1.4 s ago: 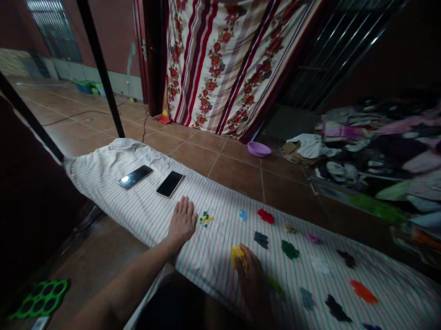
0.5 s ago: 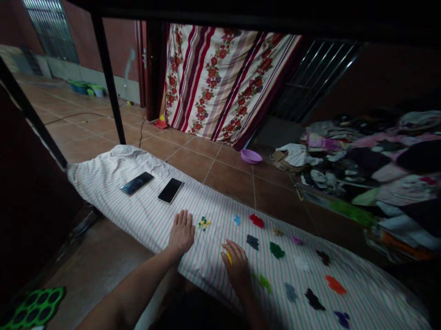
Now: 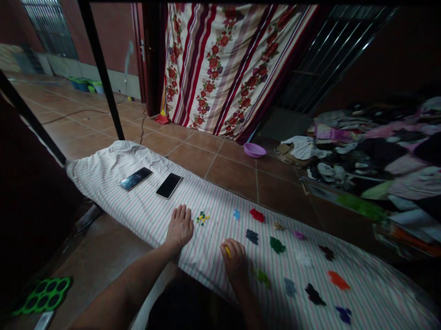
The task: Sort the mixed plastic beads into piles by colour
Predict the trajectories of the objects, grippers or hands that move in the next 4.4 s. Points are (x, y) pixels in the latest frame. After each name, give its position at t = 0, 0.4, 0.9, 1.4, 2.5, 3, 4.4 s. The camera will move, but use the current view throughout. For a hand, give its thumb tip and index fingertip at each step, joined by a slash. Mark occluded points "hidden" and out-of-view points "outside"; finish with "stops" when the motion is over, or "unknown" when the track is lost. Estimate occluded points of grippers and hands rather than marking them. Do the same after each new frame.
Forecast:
right hand: (223, 247)/(221, 247) (227, 246)/(223, 247) (231, 255)/(237, 243) (225, 258)/(229, 241) (228, 261)/(232, 246) (228, 259)/(230, 244) (218, 245)/(216, 241)

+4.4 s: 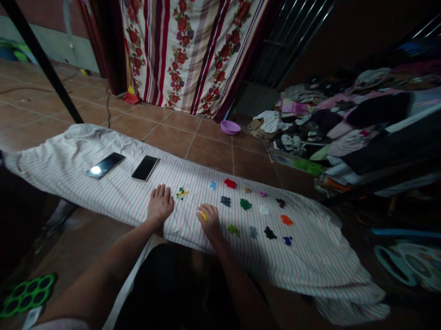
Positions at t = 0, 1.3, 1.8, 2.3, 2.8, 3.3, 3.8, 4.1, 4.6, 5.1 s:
left hand: (171, 198)/(169, 189) (172, 199)/(169, 189) (172, 199)/(169, 189) (170, 201)/(169, 198) (255, 317)/(260, 319) (268, 271)/(276, 277) (264, 269)/(271, 274) (263, 276)/(271, 284) (259, 271)/(267, 276) (233, 242)/(237, 233)
right hand: (198, 213)/(197, 210) (199, 210)/(197, 211) (203, 207)/(200, 207) (263, 227)/(258, 219) (284, 243)/(290, 236) (290, 243)/(287, 237) (294, 247)/(288, 238) (292, 245)/(288, 237) (294, 242)/(291, 236) (253, 234)/(251, 224)

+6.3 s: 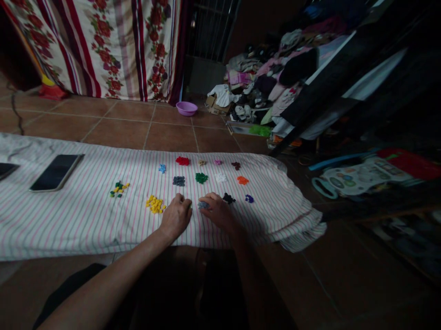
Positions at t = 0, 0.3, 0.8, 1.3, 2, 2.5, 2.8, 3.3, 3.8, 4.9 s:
right hand: (202, 208)/(198, 204) (202, 207)/(198, 202) (203, 212)/(197, 198) (199, 209)/(197, 199) (201, 205)/(199, 197) (221, 205)/(221, 195) (222, 203)/(219, 196) (220, 204)/(218, 195) (220, 204)/(219, 193) (220, 204)/(218, 198)

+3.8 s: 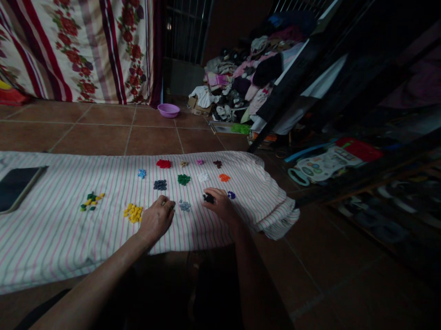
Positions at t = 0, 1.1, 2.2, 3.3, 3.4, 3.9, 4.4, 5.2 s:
left hand: (172, 209)/(173, 205) (173, 209)/(175, 205) (173, 209)/(174, 205) (148, 198)/(150, 197) (136, 198)/(139, 198) (111, 212)/(117, 210) (115, 214)/(120, 203) (55, 203)/(66, 204)
right hand: (203, 204)/(202, 193) (203, 203)/(201, 197) (204, 203)/(206, 197) (182, 188)/(175, 185) (173, 190)/(167, 189) (150, 207)/(144, 208) (144, 206)/(137, 204) (116, 199)/(110, 199)

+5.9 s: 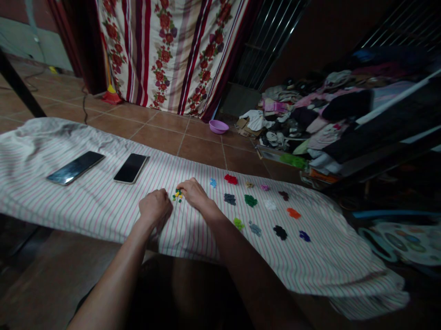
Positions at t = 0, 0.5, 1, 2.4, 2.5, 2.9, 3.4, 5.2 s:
dark green bead: (178, 190) (175, 188) (177, 185) (257, 200) (257, 200) (255, 202) (253, 203) hidden
right hand: (182, 190)/(176, 192) (178, 189)/(173, 192) (176, 189)/(176, 189) (261, 202)/(258, 198) (260, 203)/(257, 199) (259, 203)/(254, 199) (261, 205)/(254, 195) unknown

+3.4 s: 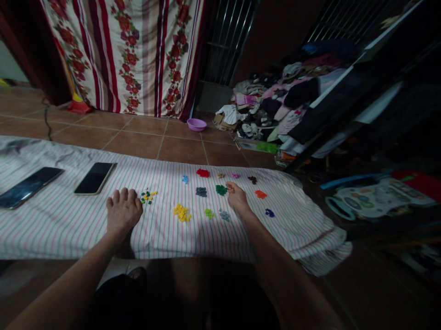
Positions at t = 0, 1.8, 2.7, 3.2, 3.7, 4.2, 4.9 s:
dark green bead: (150, 203) (150, 203) (149, 203) (148, 204) (160, 198) (193, 194) (223, 187)

